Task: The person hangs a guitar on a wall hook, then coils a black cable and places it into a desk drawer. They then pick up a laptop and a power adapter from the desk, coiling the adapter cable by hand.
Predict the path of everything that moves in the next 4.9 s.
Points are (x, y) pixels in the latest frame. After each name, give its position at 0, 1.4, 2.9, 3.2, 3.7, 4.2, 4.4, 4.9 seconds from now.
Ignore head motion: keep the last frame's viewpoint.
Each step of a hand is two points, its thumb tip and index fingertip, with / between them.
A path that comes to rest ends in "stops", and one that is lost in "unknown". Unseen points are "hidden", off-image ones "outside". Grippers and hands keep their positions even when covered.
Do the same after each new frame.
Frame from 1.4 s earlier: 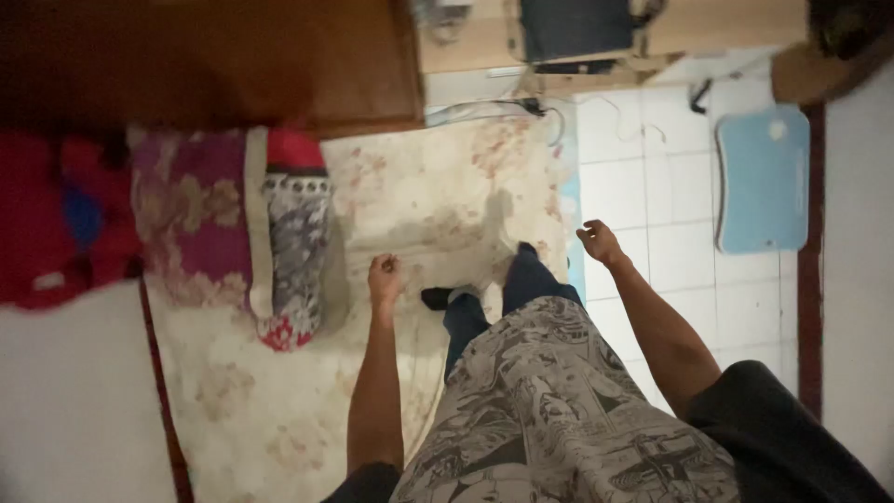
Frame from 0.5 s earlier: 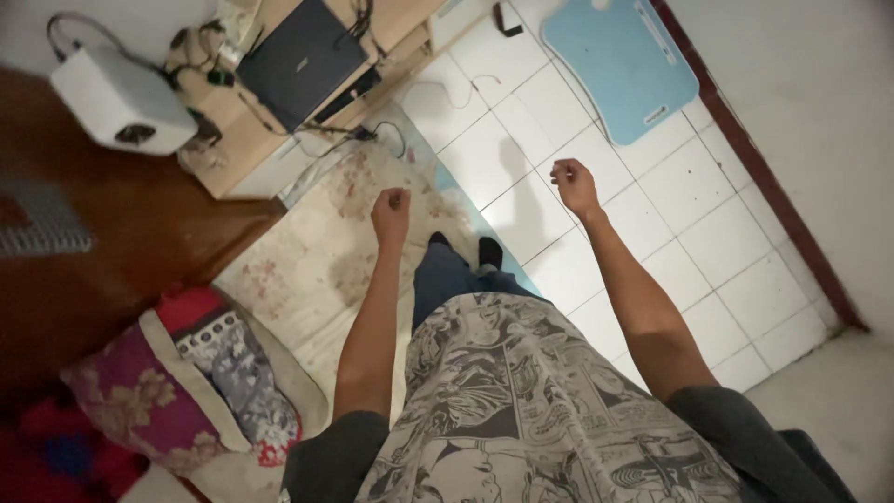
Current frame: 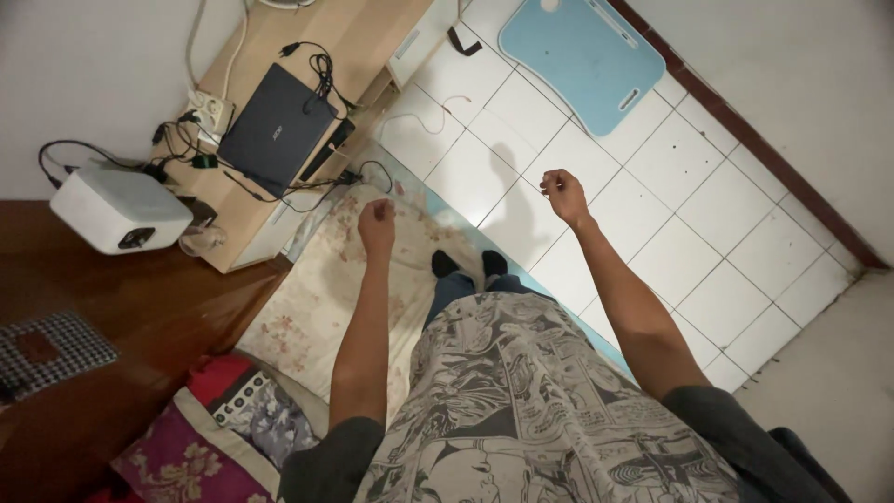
left hand: (390, 201)/(386, 202) (548, 28)/(536, 22) outside outside outside outside outside outside
right hand: (546, 175)/(545, 178) (654, 51)/(651, 47) outside outside outside outside outside outside

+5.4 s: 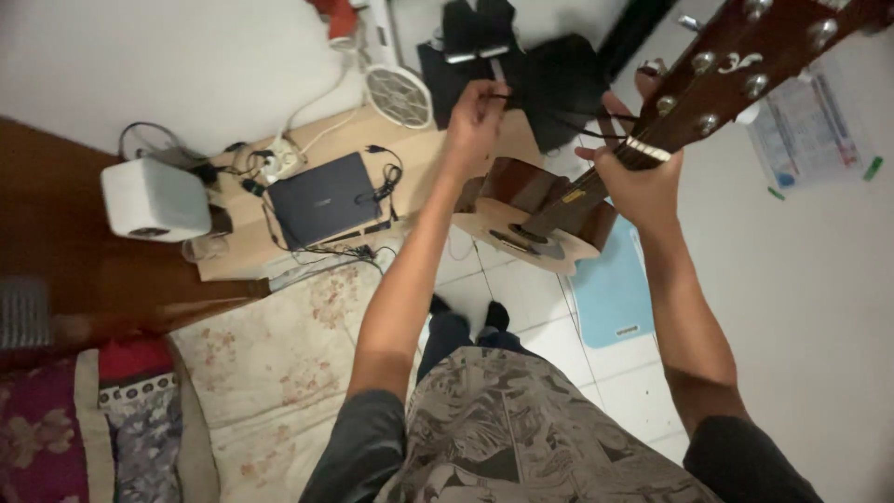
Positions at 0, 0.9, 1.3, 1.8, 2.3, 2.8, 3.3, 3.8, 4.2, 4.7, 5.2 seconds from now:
brown acoustic guitar: (556, 212) (410, 191) (353, 141) (315, 89) (293, 77) (189, 4) outside outside outside outside outside
left hand: (499, 98)/(503, 90) outside outside outside outside outside outside outside unknown
right hand: (601, 153)/(633, 94) (395, 78)/(407, 6) (299, 18)/outside outside outside outside outside outside outside outside outside

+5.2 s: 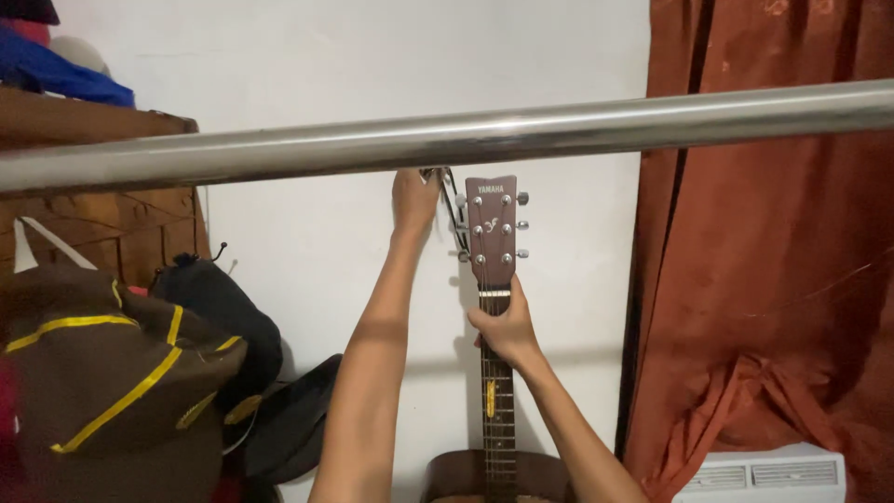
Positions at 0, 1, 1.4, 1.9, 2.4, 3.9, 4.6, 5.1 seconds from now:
brown acoustic guitar: (499, 444) (481, 428) (477, 422) (497, 448) (501, 459) (475, 472) (476, 473) (480, 490)
left hand: (440, 170)/(432, 162) (437, 214)/(438, 202) (435, 219)/(433, 208) (431, 186)/(432, 181) (435, 173)/(428, 172) (433, 204)/(431, 197) (419, 262)/(421, 261) (419, 329)/(416, 328)
right hand: (472, 308)/(487, 274) (453, 297)/(465, 262) (449, 297)/(462, 267) (469, 329)/(484, 299) (472, 360)/(504, 315) (445, 370)/(468, 326) (449, 371)/(460, 334) (484, 359)/(481, 354)

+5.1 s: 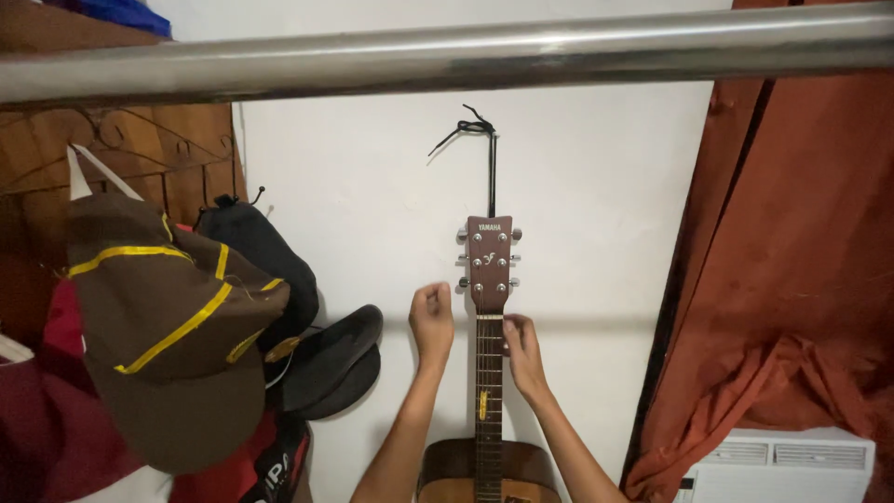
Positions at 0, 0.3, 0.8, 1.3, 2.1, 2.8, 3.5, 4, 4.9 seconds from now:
left hand: (446, 288)/(443, 288) (451, 356)/(445, 353) (468, 446)/(462, 438) outside outside outside outside outside outside
right hand: (510, 323)/(506, 318) (516, 360)/(511, 356) (544, 443)/(548, 435) outside outside outside outside outside outside

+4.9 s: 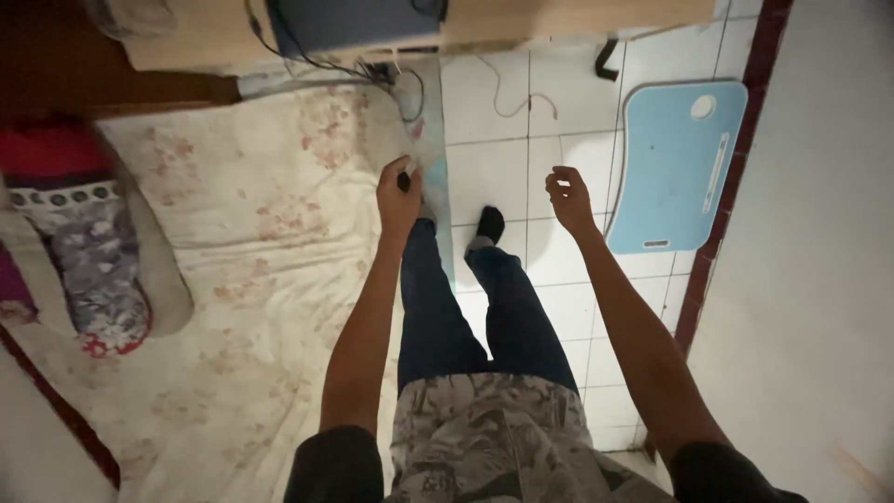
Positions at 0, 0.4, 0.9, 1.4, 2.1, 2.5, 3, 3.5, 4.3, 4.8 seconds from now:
thin pink charging cable: (500, 108) (500, 108) (500, 108) (495, 114) (535, 138) (532, 183) (508, 206) (514, 199) (485, 145) (469, 101)
left hand: (417, 171)/(406, 158) (476, 131)/(464, 118) (515, 124)/(511, 110) (506, 136)/(507, 135) (520, 148)/(515, 153) (523, 194)/(523, 189) (505, 219)/(506, 217) (502, 226)/(500, 224) (482, 158)/(479, 151) (468, 122)/(466, 122)
right hand: (549, 181)/(554, 170) (556, 140)/(561, 131) (549, 121)/(555, 111) (549, 120)/(552, 118) (556, 141)/(550, 147) (560, 160)/(549, 152) (510, 188)/(503, 188) (532, 159)/(523, 166) (501, 112)/(496, 127) (473, 103)/(479, 106)

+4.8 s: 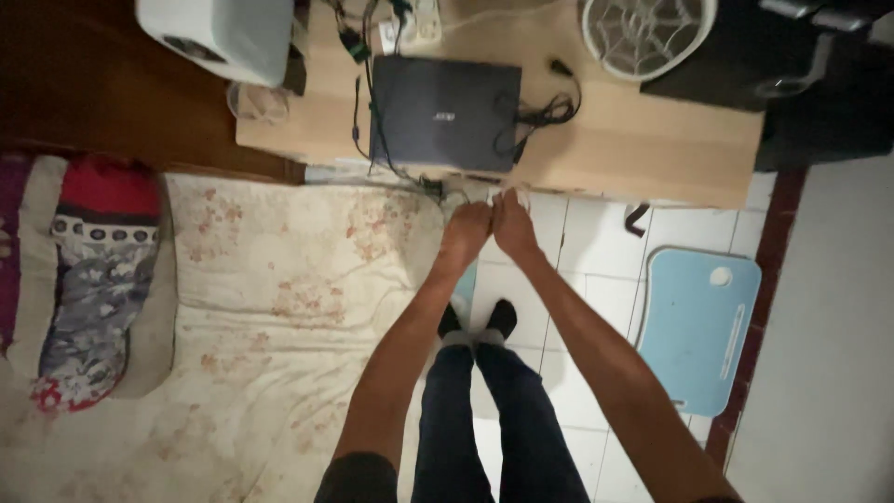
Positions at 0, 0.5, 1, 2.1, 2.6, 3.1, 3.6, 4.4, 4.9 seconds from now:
thin pink charging cable: (493, 198) (480, 172) (483, 176) (490, 184) (518, 223) (521, 281) (496, 308) (495, 293) (482, 279)
left hand: (489, 221)/(487, 220) (452, 150)/(451, 146) (448, 133)/(444, 134) (446, 140)/(441, 143) (515, 200)/(521, 198) (494, 294)/(500, 287) (486, 286)/(501, 280) (489, 294)/(492, 284) (471, 277)/(475, 265)
right hand: (497, 201)/(501, 204) (487, 164)/(496, 189) (493, 163)/(501, 189) (514, 169)/(517, 196) (545, 195)/(542, 218) (544, 236)/(533, 241) (515, 276)/(523, 323) (518, 262)/(498, 294) (494, 276)/(476, 272)

